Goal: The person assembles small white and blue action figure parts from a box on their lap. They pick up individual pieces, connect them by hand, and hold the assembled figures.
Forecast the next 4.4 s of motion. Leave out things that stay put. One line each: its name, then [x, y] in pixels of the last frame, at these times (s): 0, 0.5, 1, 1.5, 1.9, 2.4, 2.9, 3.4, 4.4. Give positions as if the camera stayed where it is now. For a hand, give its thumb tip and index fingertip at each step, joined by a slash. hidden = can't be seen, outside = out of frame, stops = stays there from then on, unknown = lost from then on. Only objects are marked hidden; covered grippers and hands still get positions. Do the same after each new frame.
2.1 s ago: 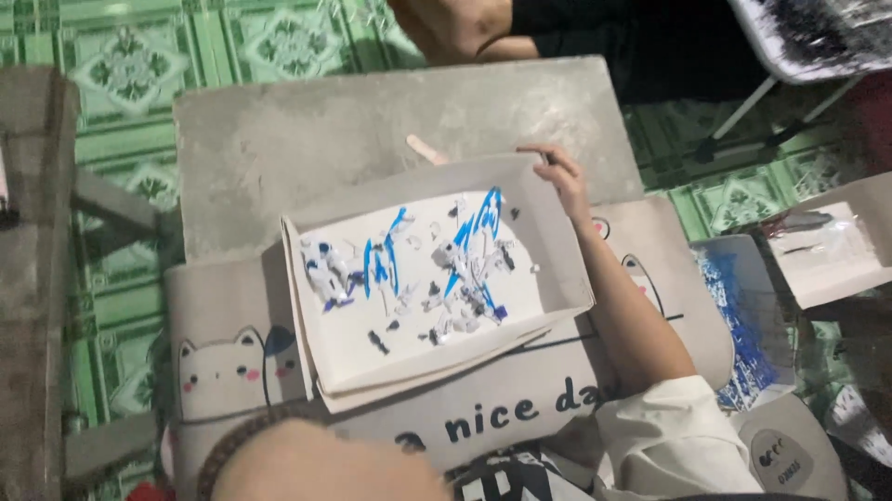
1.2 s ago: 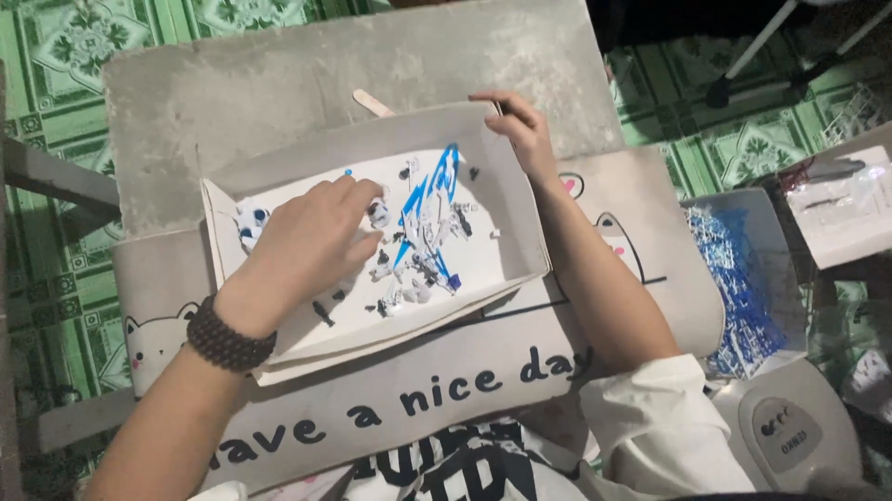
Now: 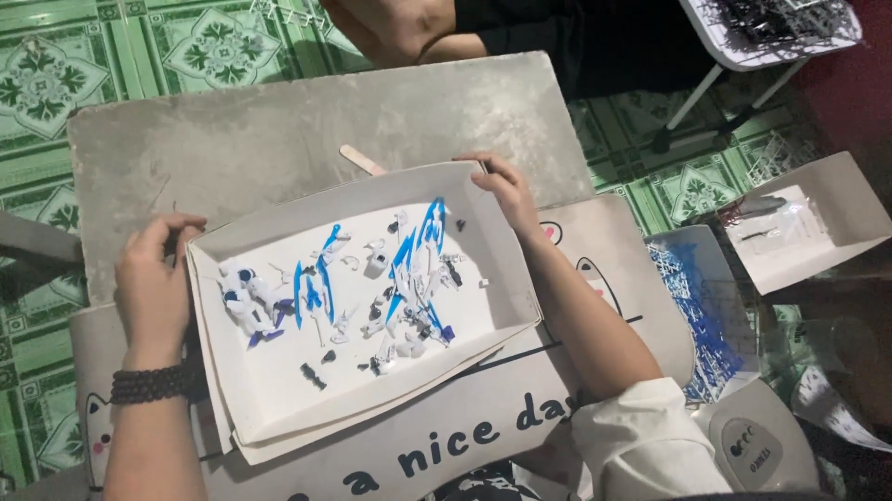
left hand: [192, 235]/[198, 224] [188, 243]/[195, 231] [191, 241]/[200, 232] [190, 243]/[200, 233] [191, 244]/[202, 234] [187, 244]/[197, 234] [193, 247]/[203, 238] stops

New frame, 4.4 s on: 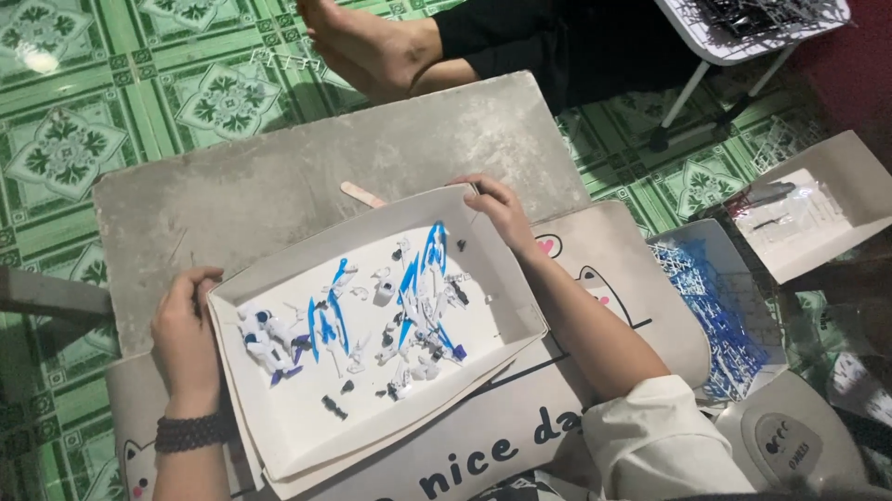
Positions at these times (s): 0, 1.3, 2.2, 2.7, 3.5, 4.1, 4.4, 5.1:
left hand: [208, 286]/[218, 277] [212, 288]/[220, 278] [210, 287]/[218, 278] [209, 285]/[218, 278] [197, 281]/[209, 266] [245, 266]/[247, 245] [379, 301]/[380, 279] [361, 329]/[355, 315]
right hand: [472, 204]/[451, 190] [472, 205]/[452, 190] [471, 206]/[449, 192] [472, 205]/[454, 191] [487, 171]/[475, 161] [503, 172]/[514, 141] stops

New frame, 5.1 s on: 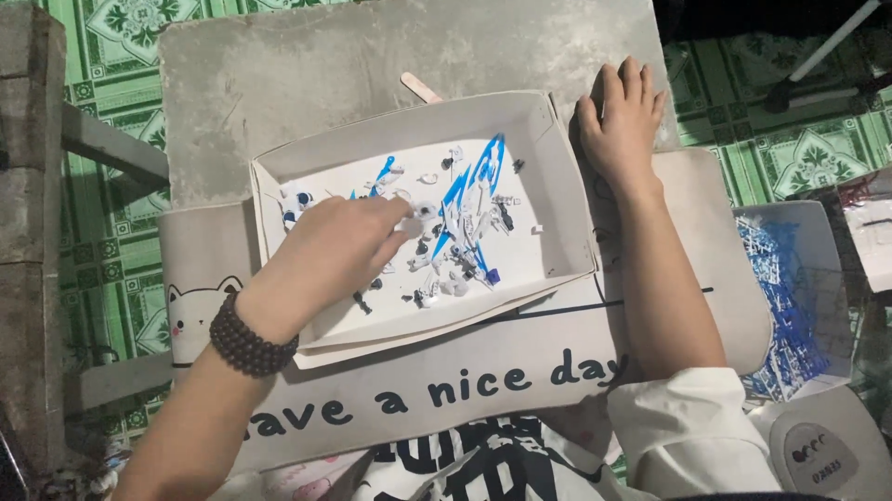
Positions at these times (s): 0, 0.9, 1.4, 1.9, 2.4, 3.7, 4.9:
white figure leg with purple foot: [315, 218] [315, 218] [315, 218] [315, 218] hidden [327, 202] [343, 200]
left hand: [399, 236]/[396, 221] [428, 180]/[430, 178] [413, 223]/[418, 214] [416, 228]/[418, 222] [402, 225]/[403, 218] [313, 220]/[317, 178] [362, 285]/[388, 244]
right hand: [584, 102]/[607, 67] [581, 102]/[604, 69] [581, 102]/[604, 68] [579, 102]/[600, 69] [576, 105]/[597, 71] [581, 91]/[579, 94] [570, 94]/[570, 95]

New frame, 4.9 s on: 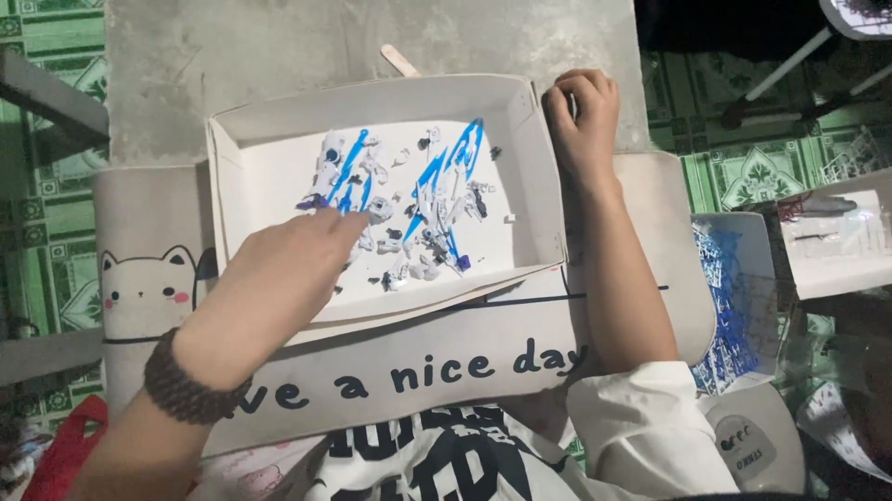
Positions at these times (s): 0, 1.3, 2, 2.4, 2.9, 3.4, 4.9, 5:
white figure leg with purple foot: [326, 170] [326, 170] [326, 170] [326, 150] [388, 255] [409, 301] [399, 306] [403, 313]
small dark joint piece: hidden hidden [373, 201] [410, 179] [424, 223] [429, 290] [414, 302] [418, 309]
left hand: [323, 264]/[356, 222] [377, 242]/[382, 236] [361, 206]/[354, 196] [325, 155]/[309, 145] [386, 263]/[389, 220] [405, 314]/[410, 267] [396, 300]/[385, 293] [397, 295]/[387, 303]
right hand: [553, 93]/[553, 94] [546, 97]/[546, 95] [383, 215]/[381, 204] [417, 184]/[413, 168] [436, 241]/[432, 221] [440, 305]/[448, 290] [416, 329]/[414, 288] [419, 333]/[414, 297]

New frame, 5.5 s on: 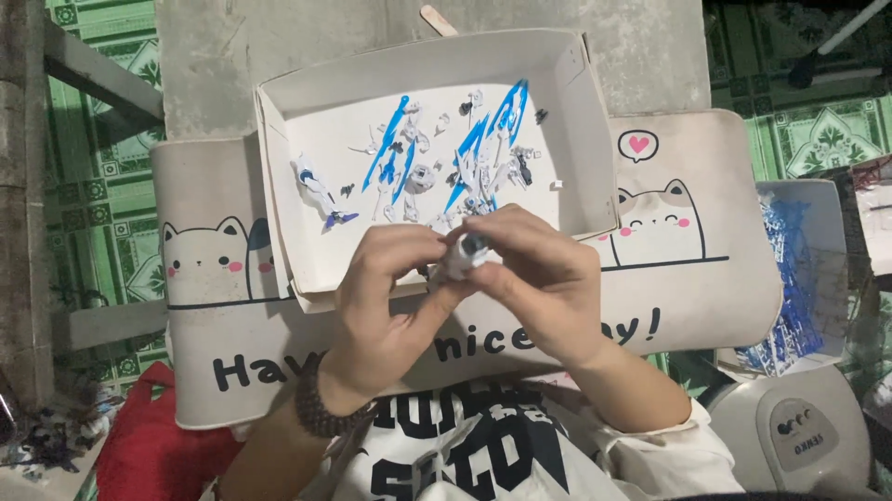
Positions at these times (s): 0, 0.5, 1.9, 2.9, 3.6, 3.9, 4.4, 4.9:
white figure leg with purple foot: [460, 259] [480, 243] [511, 207] [559, 203] [548, 174] [543, 161] stops
white figure leg with purple foot: [319, 193] [319, 193] [312, 194] [360, 192] [354, 163] [342, 154] [334, 165] [340, 161]
small dark joint piece: [471, 245] [502, 188] [523, 187] [583, 179] hidden hidden hidden hidden
left hand: [472, 284]/[437, 245] [458, 272]/[460, 200] [303, 224]/[326, 190] [358, 216]/[352, 113] [353, 175]/[342, 135] [346, 161]/[330, 127] [339, 168]/[329, 133] [342, 164]/[335, 128]
right hand: [473, 277]/[469, 229] [492, 229]/[511, 188] [512, 224]/[519, 169] [552, 213]/[568, 160] [521, 185]/[509, 162] [492, 218]/[511, 200] [431, 251]/[427, 232] [540, 149]/[529, 133]

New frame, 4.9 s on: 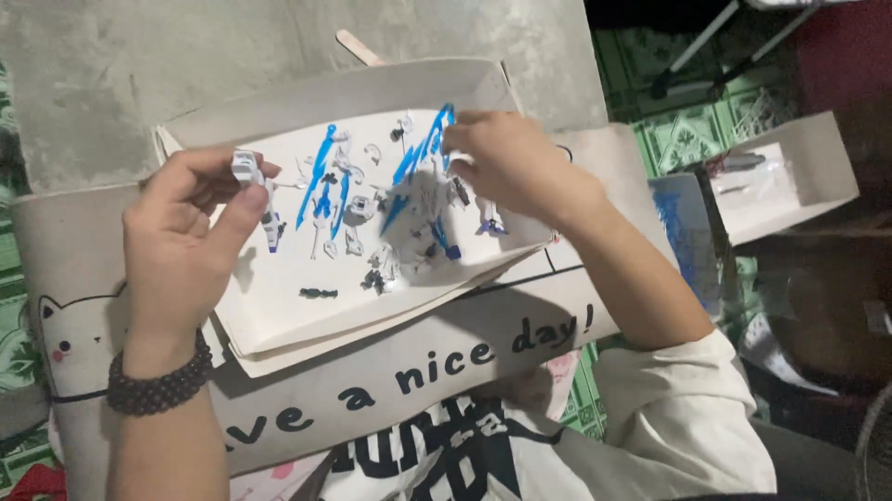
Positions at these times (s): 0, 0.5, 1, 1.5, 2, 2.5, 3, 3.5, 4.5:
small dark joint piece: hidden hidden hidden hidden hidden [356, 229] [300, 192] [295, 193] [282, 186]
left hand: [262, 198]/[250, 160] [266, 199]/[247, 160] [262, 198]/[243, 162] [257, 200]/[238, 165] [259, 206]/[236, 168] [271, 219]/[252, 178] [289, 217]/[273, 187] [282, 209]/[272, 185] [285, 198]/[275, 184]
right hand: [463, 165]/[450, 152] [450, 178]/[438, 162] [387, 210]/[366, 196] [420, 188]/[409, 177] [435, 224]/[436, 227] [373, 242]/[364, 225] [310, 207]/[298, 178] [307, 214]/[296, 182] [279, 191]/[283, 174]

